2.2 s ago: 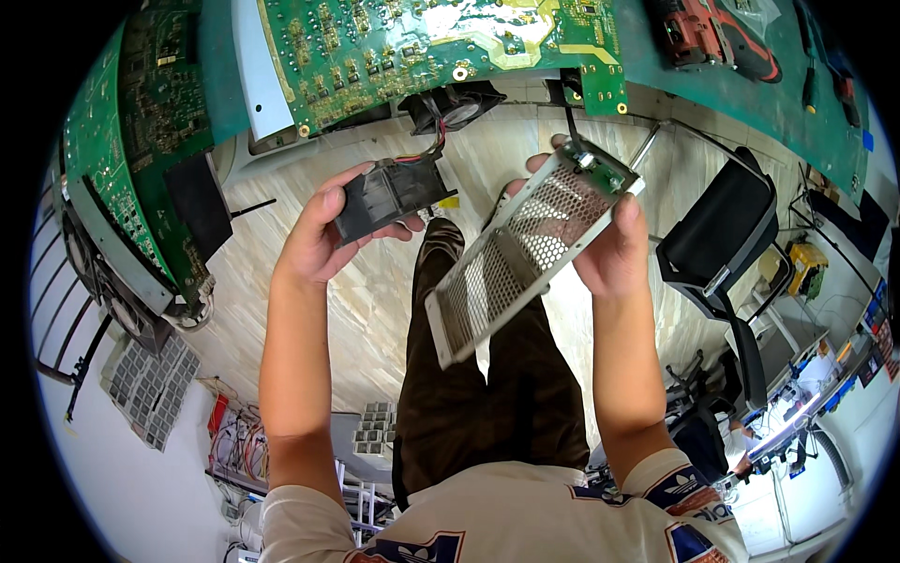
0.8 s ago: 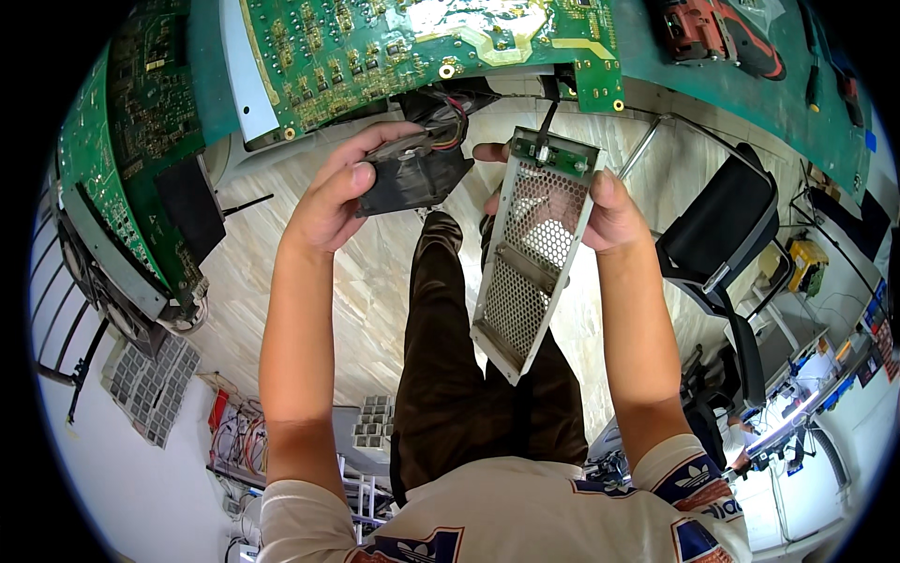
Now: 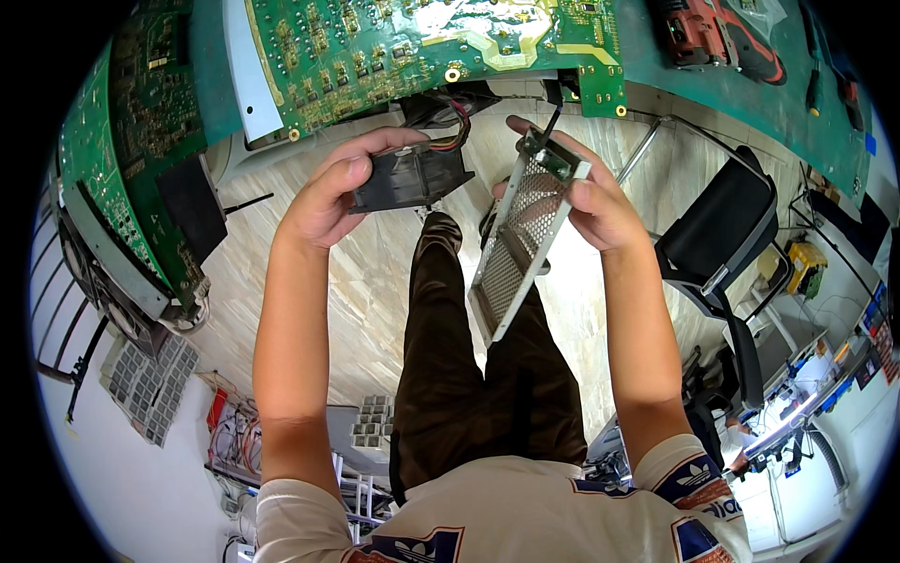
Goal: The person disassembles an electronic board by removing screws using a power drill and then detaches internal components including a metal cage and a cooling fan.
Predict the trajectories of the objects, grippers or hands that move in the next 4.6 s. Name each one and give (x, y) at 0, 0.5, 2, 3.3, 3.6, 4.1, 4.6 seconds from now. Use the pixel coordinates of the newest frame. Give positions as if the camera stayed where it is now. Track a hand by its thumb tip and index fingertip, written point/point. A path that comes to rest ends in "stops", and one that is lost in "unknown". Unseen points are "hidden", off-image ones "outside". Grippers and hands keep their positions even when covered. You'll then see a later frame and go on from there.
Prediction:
black cooling fan: (409, 176) (419, 188) (381, 191) (364, 174) (362, 171) (365, 173) (370, 172)
perforated metal cage: (526, 236) (514, 200) (468, 204) (440, 190) (438, 193) (442, 193) (450, 194)
black cooling fan: (450, 104) (450, 104) (450, 104) (486, 146) (490, 151) (492, 157) (502, 155)
left hand: (358, 160)/(423, 140) (376, 197)/(415, 142) (375, 265)/(383, 160) (349, 224)/(358, 141) (336, 219)/(351, 130) (336, 213)/(347, 133) (339, 209)/(347, 125)
right hand: (582, 187)/(519, 135) (622, 174)/(564, 125) (564, 128)/(511, 120) (539, 139)/(502, 98) (543, 127)/(506, 110) (542, 129)/(500, 104) (544, 143)/(501, 98)

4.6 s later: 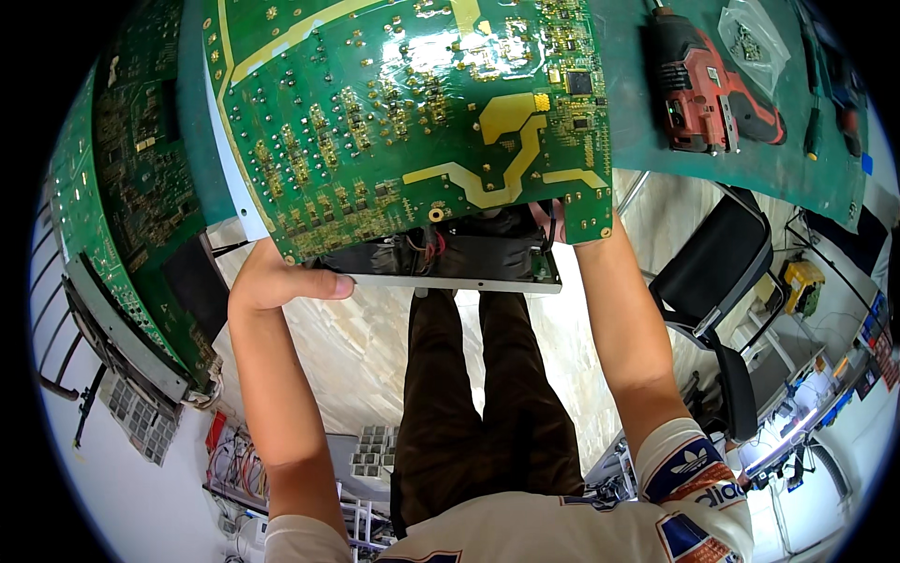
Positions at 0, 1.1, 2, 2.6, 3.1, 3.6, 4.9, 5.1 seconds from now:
black cooling fan: (491, 249) (496, 246) (495, 251) (495, 249) (490, 240) (491, 230) stops
left hand: (338, 294)/(342, 204) (348, 299)/(351, 202) (352, 303)/(351, 210) (350, 309)/(348, 205) (349, 304)/(339, 198) (348, 330)/(310, 205) (307, 311)/(322, 217) (299, 292)/(324, 217)
right hand: (533, 230)/(492, 177) (533, 252)/(507, 173) (534, 273)/(500, 189) (534, 270)/(502, 182) (532, 259)/(516, 156) (540, 242)/(532, 166) (548, 227)/(539, 184) (564, 226)/(546, 172)

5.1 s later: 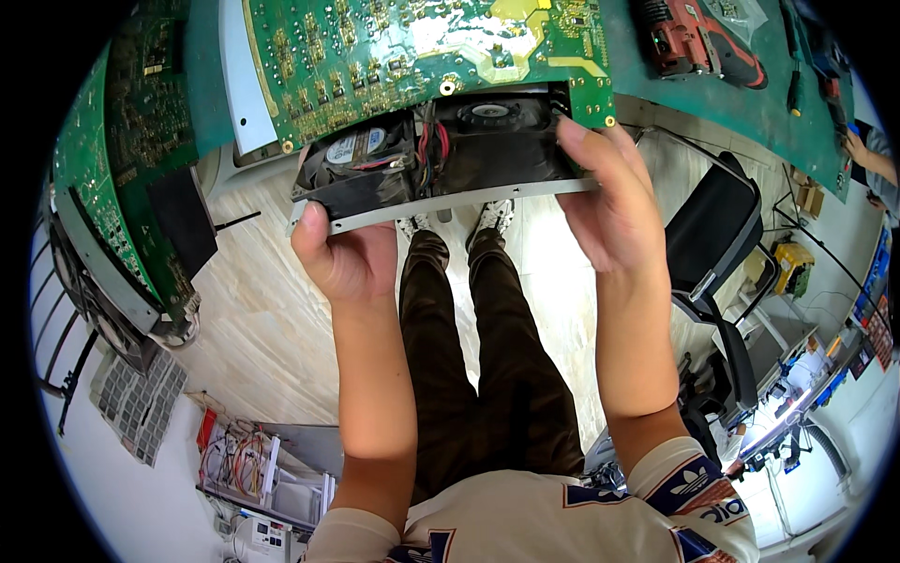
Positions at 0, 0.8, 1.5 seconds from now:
black cooling fan: (357, 165) (351, 171) (341, 180)
perforated metal cage: (442, 198) (446, 196) (454, 181)
right hand: (566, 127)/(544, 90) (531, 142)/(522, 100) (533, 112)/(530, 86)

